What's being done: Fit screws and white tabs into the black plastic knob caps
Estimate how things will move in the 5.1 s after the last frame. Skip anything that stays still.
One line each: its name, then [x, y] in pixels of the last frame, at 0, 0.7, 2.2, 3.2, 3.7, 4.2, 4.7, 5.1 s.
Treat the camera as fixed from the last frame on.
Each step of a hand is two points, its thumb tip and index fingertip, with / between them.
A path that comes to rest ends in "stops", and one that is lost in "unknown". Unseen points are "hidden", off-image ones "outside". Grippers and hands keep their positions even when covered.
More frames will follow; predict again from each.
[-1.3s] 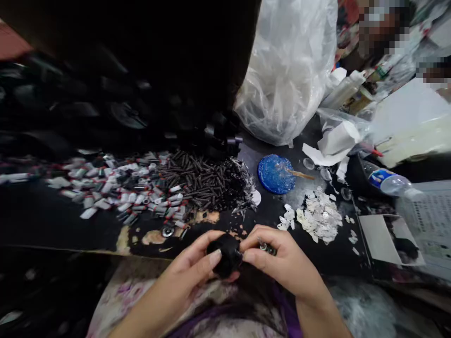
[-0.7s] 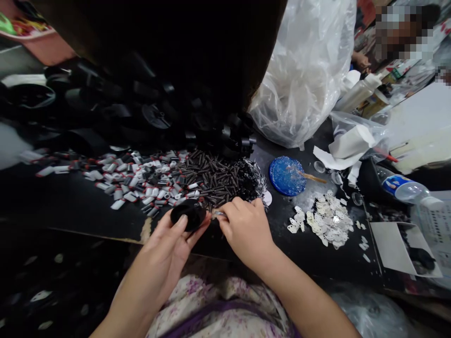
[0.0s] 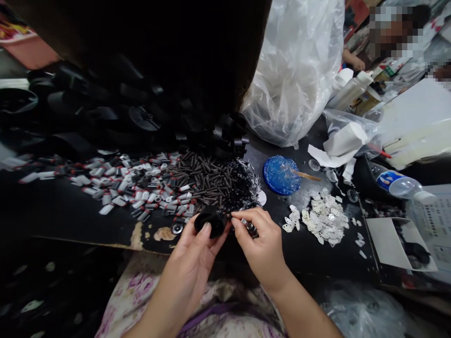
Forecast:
black plastic knob cap: [211, 223] [218, 233] [222, 241] [219, 239] [214, 234] [224, 238] [227, 241] [220, 231]
small dark-handled metal hand tool: [249, 228] [251, 234] [249, 247] [252, 240] [248, 240] [265, 235] [255, 243] [255, 233]
left hand: [210, 219]/[212, 211] [217, 226]/[220, 217] [221, 231]/[225, 221] [219, 229]/[225, 225] [214, 226]/[219, 221] [224, 231]/[230, 229] [230, 232]/[237, 226] [220, 224]/[225, 219]
right hand: [237, 221]/[231, 218] [235, 227]/[230, 224] [237, 239]/[232, 234] [237, 243]/[233, 234] [240, 245]/[231, 237] [249, 239]/[247, 236] [245, 236]/[241, 237] [246, 245]/[241, 228]

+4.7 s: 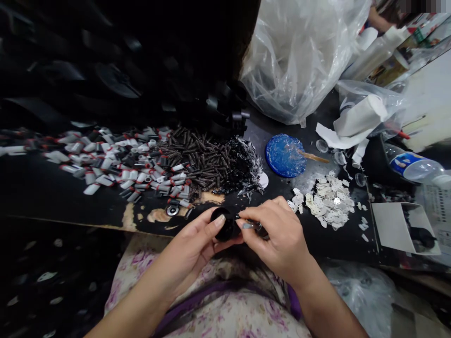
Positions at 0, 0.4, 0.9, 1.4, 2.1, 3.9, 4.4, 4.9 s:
black plastic knob cap: [224, 224] [216, 214] [217, 222] [196, 204] [223, 205] hidden hidden [213, 193]
small dark-handled metal hand tool: [254, 227] [255, 217] [251, 227] [260, 201] [255, 214] hidden hidden hidden
left hand: [228, 215]/[235, 209] [217, 206]/[223, 201] [216, 212]/[224, 204] [196, 199]/[196, 192] [223, 202]/[225, 194] unknown
right hand: [244, 219]/[239, 220] [245, 229]/[240, 211] [243, 231]/[233, 228] [254, 205]/[249, 203] [243, 210]/[241, 211] unknown

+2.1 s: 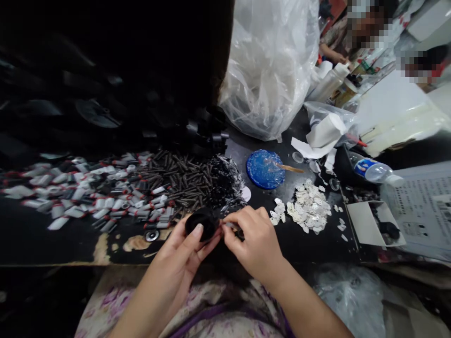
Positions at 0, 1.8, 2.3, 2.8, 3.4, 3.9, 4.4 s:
black plastic knob cap: [202, 224] hidden hidden [190, 214] [232, 236] [233, 236] [239, 242]
small dark-handled metal hand tool: [235, 229] hidden hidden hidden [269, 247] [255, 260] [262, 264]
flat white tab: hidden hidden hidden hidden [250, 241] [240, 245] [249, 247]

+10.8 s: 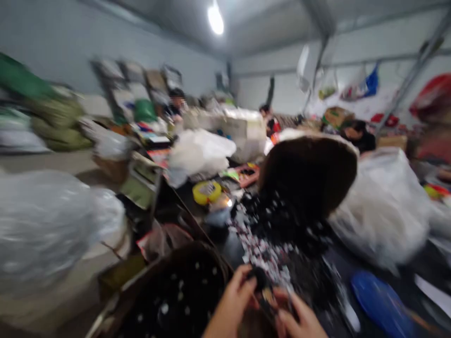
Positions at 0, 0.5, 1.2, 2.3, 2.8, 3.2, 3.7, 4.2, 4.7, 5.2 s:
black plastic knob cap: [256, 279] [266, 259] [277, 270] [285, 285] [279, 275] [275, 267] [270, 258] [277, 259] [275, 259] [288, 271]
small dark-handled metal hand tool: hidden [302, 275] [299, 286] [306, 298] hidden hidden hidden hidden hidden [328, 289]
grey insert with red tip: hidden [289, 266] [287, 276] [297, 282] hidden hidden hidden hidden hidden hidden
left hand: [256, 268]/[256, 266] [266, 258]/[267, 255] [276, 266]/[278, 263] [283, 279]/[281, 276] unknown

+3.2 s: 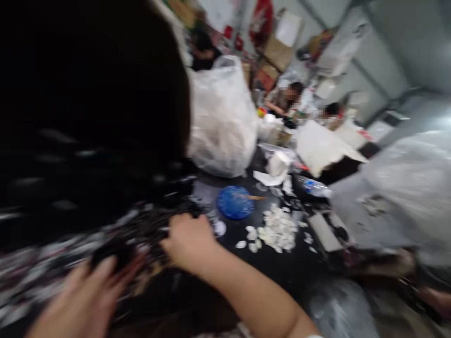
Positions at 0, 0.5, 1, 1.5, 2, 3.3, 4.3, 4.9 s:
black plastic knob cap: [86, 289] [66, 286] [81, 279] [77, 280] [114, 277] hidden [186, 255] [184, 286]
small dark-handled metal hand tool: hidden hidden hidden hidden [185, 247] [248, 210] [226, 238] [222, 264]
small dark coil spring: hidden hidden hidden hidden [149, 257] [241, 207] [200, 241] [198, 278]
right hand: [161, 243]/[165, 242] [153, 239]/[147, 235] [153, 242]/[156, 243] [144, 242]/[140, 243] [160, 253]/[156, 255] [242, 207]/[244, 210] [208, 238]/[209, 241] [195, 278]/[195, 276]

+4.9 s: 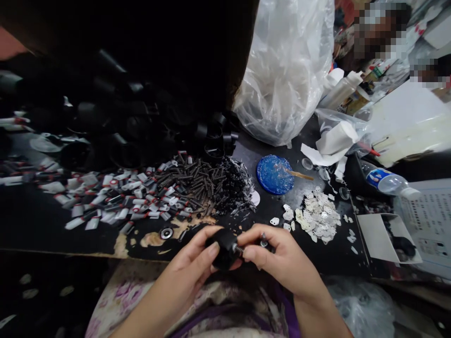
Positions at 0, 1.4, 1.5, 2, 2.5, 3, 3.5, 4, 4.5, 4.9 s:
black plastic knob cap: [223, 249] [201, 226] [200, 227] [207, 241] [209, 242] [196, 233] [201, 236] [192, 232] [208, 228] [209, 230]
small dark-handled metal hand tool: [266, 245] [240, 236] [238, 238] [245, 243] [245, 246] [236, 233] [225, 234] [247, 229] [241, 227] [248, 231]
left hand: [223, 239]/[227, 231] [201, 224]/[203, 218] [201, 225]/[202, 219] [207, 234]/[210, 226] [207, 233]/[213, 228] [195, 224]/[203, 219] [201, 229]/[207, 223] [191, 235]/[192, 222] [207, 223]/[211, 214] [209, 227]/[211, 218]
right hand: [237, 250]/[235, 245] [224, 227]/[224, 226] [224, 228]/[223, 227] [223, 233]/[222, 234] [221, 239]/[221, 241] [230, 242]/[222, 228] [227, 239]/[219, 229] [235, 233]/[232, 234] [233, 225]/[234, 226] [233, 229]/[235, 231]

